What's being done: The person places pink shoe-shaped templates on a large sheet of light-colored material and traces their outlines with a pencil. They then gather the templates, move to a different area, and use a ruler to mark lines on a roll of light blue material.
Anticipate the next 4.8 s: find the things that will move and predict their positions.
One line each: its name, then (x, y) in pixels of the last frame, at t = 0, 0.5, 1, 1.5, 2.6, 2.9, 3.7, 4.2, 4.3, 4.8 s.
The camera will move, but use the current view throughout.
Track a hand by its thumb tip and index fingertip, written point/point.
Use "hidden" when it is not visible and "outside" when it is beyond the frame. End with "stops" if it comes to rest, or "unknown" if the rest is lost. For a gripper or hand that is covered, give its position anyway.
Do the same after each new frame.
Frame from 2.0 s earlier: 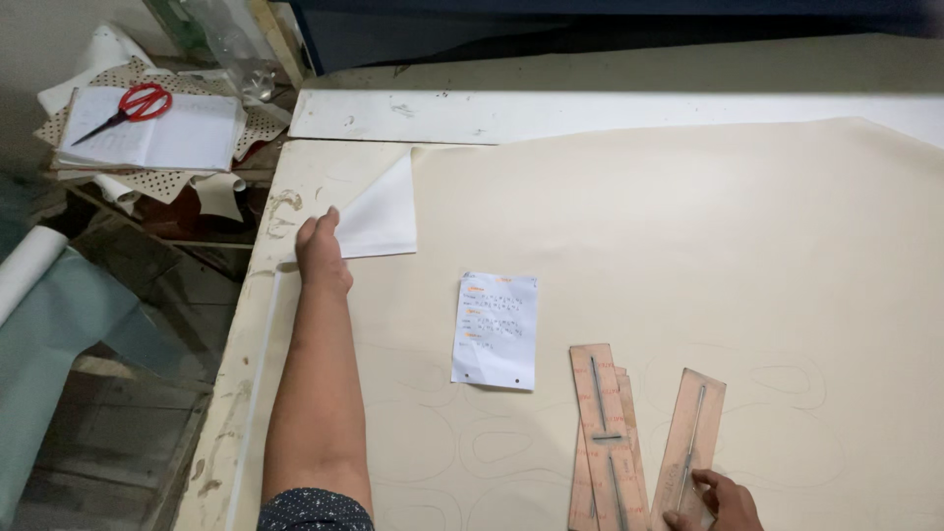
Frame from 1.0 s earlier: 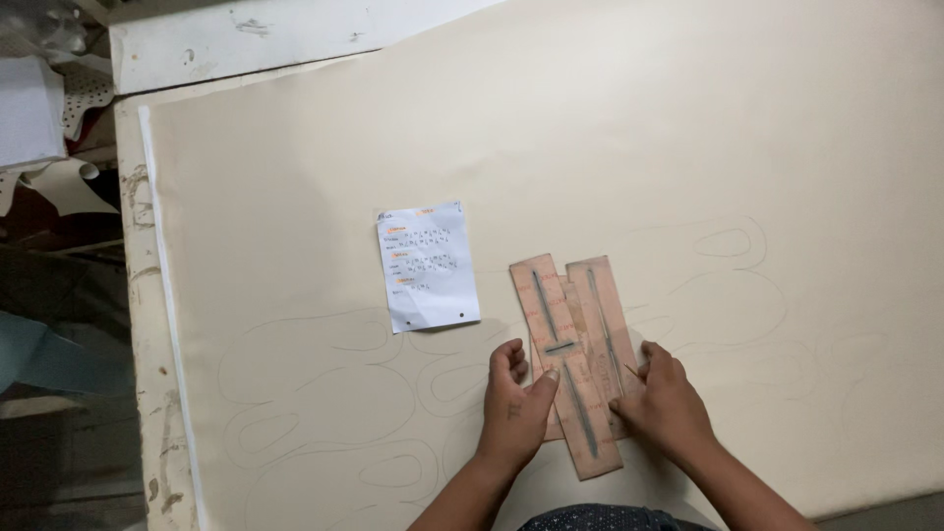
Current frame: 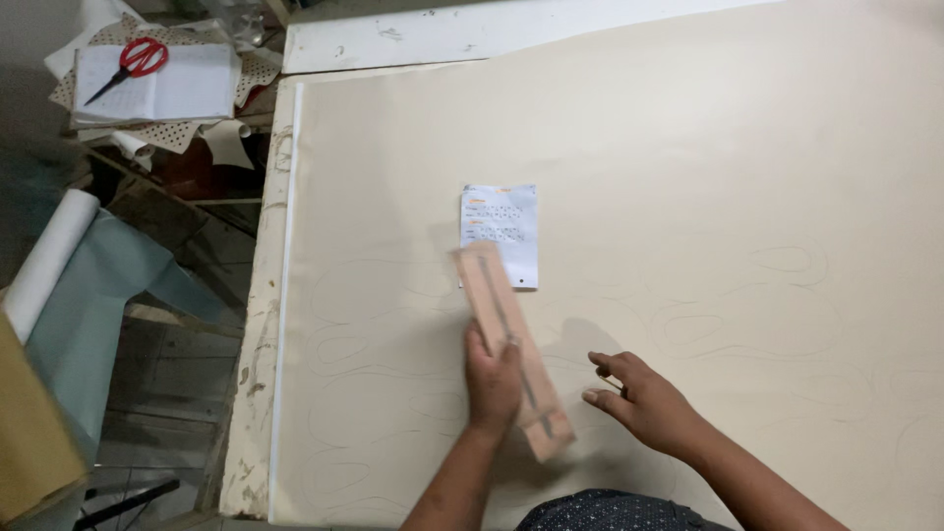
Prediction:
pink template with cross slot: (516, 357) (379, 336) (387, 338) (387, 338) (412, 329) (433, 365) (421, 385) (366, 390) (358, 385) (324, 371)
pink template with one long slot: (506, 333) (375, 321) (384, 317) (384, 317) (411, 310) (430, 347) (418, 364) (367, 366) (359, 362) (320, 349)
white handwritten note: (501, 235) (501, 235) (497, 236) (485, 344) (474, 344) (461, 380) (452, 432) (367, 436) (352, 425) (304, 394)
thin gold pen: (614, 385) (636, 376) (639, 374) (585, 381) hidden hidden (533, 372) hidden hidden hidden
left hand: (511, 339)/(492, 317) (442, 295)/(408, 277) (507, 273)/(460, 244) (478, 372)/(442, 354) (424, 370)/(404, 339) (443, 385)/(408, 366) (440, 402)/(436, 389) (378, 419)/(381, 390) (370, 412)/(374, 383) (338, 394)/(340, 372)
right hand: (590, 395)/(595, 358) (624, 400)/(629, 364) (627, 402)/(632, 364) (580, 406)/(559, 355) (550, 390)/(526, 354) (547, 418)/(512, 383) (526, 396)/(521, 345) (460, 378)/(459, 369) (454, 370)/(454, 364) (400, 365)/(397, 353)

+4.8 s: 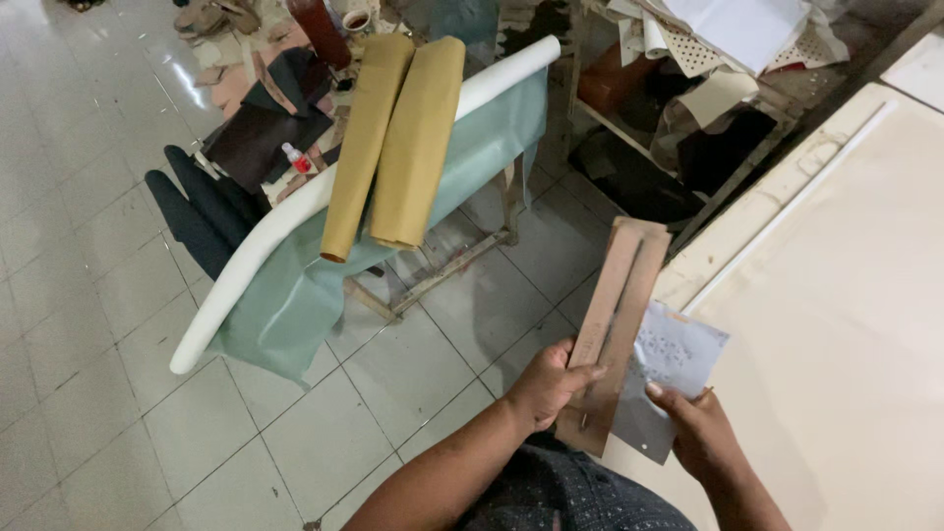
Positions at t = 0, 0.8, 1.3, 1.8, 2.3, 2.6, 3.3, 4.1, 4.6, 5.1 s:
pink template with cross slot: (612, 339) (372, 188) (374, 197) (382, 189) (369, 157) (371, 123) outside outside outside outside
pink template with one long slot: (618, 317) (371, 178) (376, 188) (383, 176) (373, 142) (377, 106) outside outside outside outside
white handwritten note: (667, 378) (385, 176) (390, 189) (395, 181) (388, 151) (389, 116) outside outside outside outside
narrow mustard-yellow roll: (363, 148) (363, 148) (363, 148) (358, 118) (347, 63) (355, 3) outside outside (683, 14) (683, 14)
wide mustard-yellow roll: (419, 143) (419, 143) (419, 143) (425, 142) (429, 117) (470, 89) (708, 8) (710, 42) stops
thin gold pen: hidden hidden (485, 257) hidden hidden hidden hidden hidden hidden (536, 226)
left hand: (603, 365)/(610, 346) (394, 228)/(394, 223) (397, 234)/(395, 234) (396, 237)/(397, 233) (381, 228)/(384, 221) (382, 213)/(387, 206) (582, 58)/(589, 52) (678, 65)/(668, 65) (632, 85)/(613, 60) (415, 225)/(398, 198)
right hand: (658, 388)/(648, 369) (495, 278)/(501, 281) (454, 259)/(491, 258) (433, 251)/(441, 244) (442, 241)/(451, 237) (504, 210)/(509, 210) (708, 115)/(732, 83) (733, 134)/(746, 135) (724, 142)/(736, 143) (512, 228)/(515, 234)

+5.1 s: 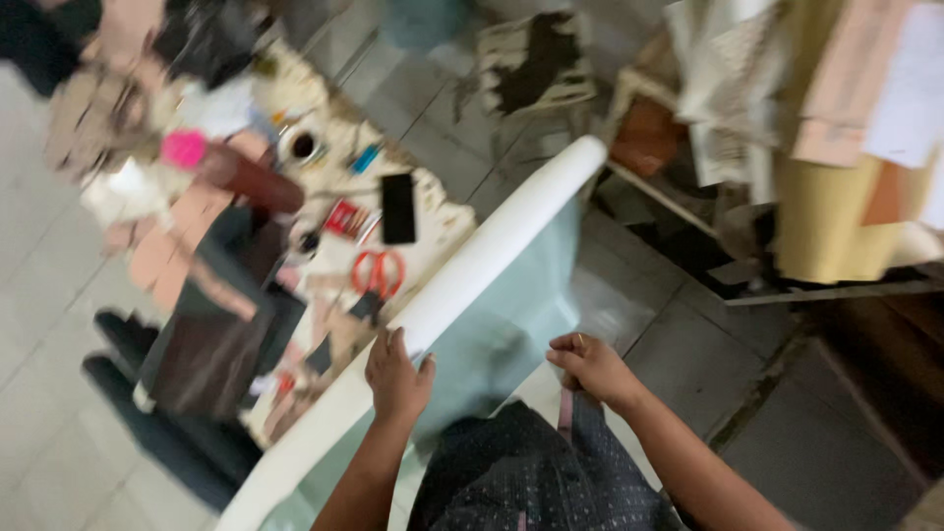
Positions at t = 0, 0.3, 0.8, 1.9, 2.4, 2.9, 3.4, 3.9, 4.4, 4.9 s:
light blue material roll with white backing: (428, 324) (428, 324) (455, 353) outside outside outside outside outside outside outside
thin gold pen: (581, 341) (542, 279) (566, 257) outside outside outside outside hidden hidden hidden
left hand: (431, 354)/(403, 325) (389, 426)/(383, 428) (284, 490)/(315, 465) outside/(300, 517) unknown
right hand: (554, 352)/(554, 346) (507, 276)/(514, 285) (523, 260)/(537, 248) outside unknown

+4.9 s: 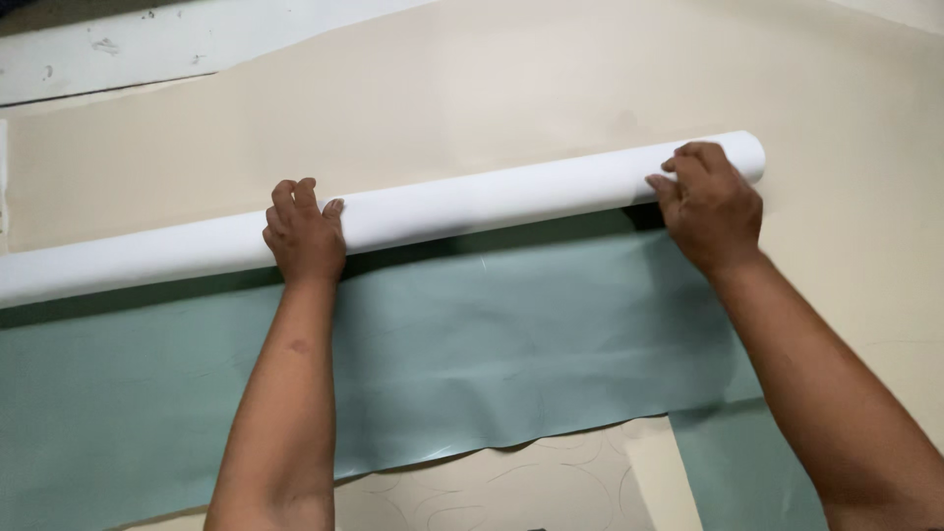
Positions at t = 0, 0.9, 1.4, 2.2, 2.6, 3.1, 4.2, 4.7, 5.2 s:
pink template with cross slot: outside outside outside outside outside outside outside outside (232, 313)
pink template with one long slot: outside outside outside outside outside outside outside outside (203, 352)
white handwritten note: outside outside outside outside outside outside outside outside (211, 391)
light blue material roll with white backing: (383, 243) (368, 269) (346, 277) (202, 281) (245, 283) stops
thin gold pen: hidden (603, 244) hidden hidden (435, 233) hidden hidden hidden hidden
left hand: (340, 204)/(312, 183) (271, 449)/(256, 459) (171, 421)/(169, 418) (21, 288)/(18, 281) outside outside outside (122, 336)/(106, 306) (281, 361)/(281, 335)
right hand: (655, 187)/(669, 170) (595, 251)/(599, 226) (486, 304)/(510, 270) (347, 230)/(359, 192) (415, 259)/(432, 211) (480, 292)/(500, 239) (479, 307)/(504, 261) (354, 319)/(375, 291) (381, 390)/(409, 361)

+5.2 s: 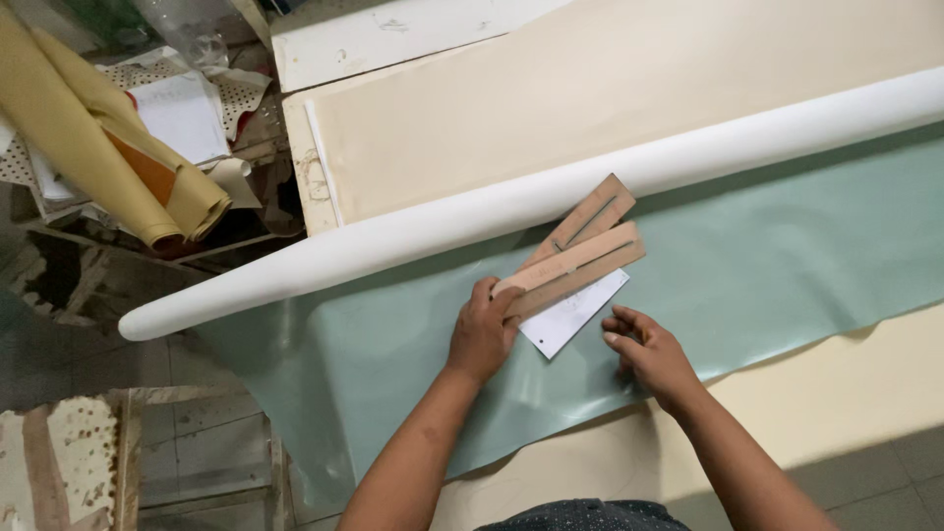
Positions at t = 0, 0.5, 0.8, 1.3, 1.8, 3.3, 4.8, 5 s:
pink template with cross slot: (568, 240) (547, 270) (477, 230) (662, 384) (880, 381) (871, 250) (844, 246) (856, 247)
pink template with one long slot: (569, 271) (569, 289) (553, 283) stops
left hand: (515, 322)/(518, 295) (472, 337)/(472, 296) (414, 321)/(412, 302) (531, 393)/(536, 379) (695, 378)/(680, 350) (708, 333)/(678, 299) (843, 312)/(807, 270) (758, 300)/(726, 275)
right hand: (614, 337)/(617, 312) (575, 336)/(576, 294) (564, 335)/(569, 296) (722, 345)/(720, 347) outside (892, 265)/(884, 232) (918, 252)/(905, 221) (913, 255)/(904, 224)

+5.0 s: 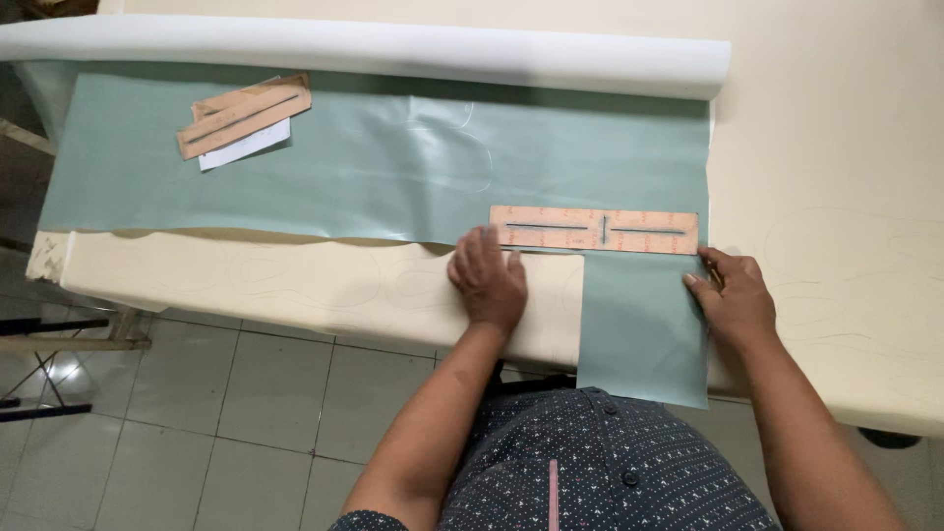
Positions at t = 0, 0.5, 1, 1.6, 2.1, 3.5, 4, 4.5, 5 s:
pink template with cross slot: (593, 230) (593, 238) (588, 241) (597, 241) (599, 240) (616, 241) (631, 240) (635, 243) (631, 249)
thin gold pen: (714, 274) (713, 287) (707, 289) (720, 287) (724, 287) (631, 225) (531, 229) (532, 205) (551, 210)
left hand: (522, 258)/(501, 224) (497, 263)/(487, 239) (491, 264)/(481, 241) (582, 307)/(582, 267) (610, 311)/(598, 258) (628, 320)/(620, 261) (639, 322)/(632, 257) (641, 327)/(639, 267) (639, 330)/(637, 269)
right hand: (689, 279)/(704, 251) (688, 291)/(699, 262) (682, 295)/(696, 268) (691, 292)/(704, 266) (695, 292)/(708, 266) (635, 221)/(628, 220) (525, 232)/(526, 230) (531, 211)/(530, 209) (552, 215)/(550, 210)

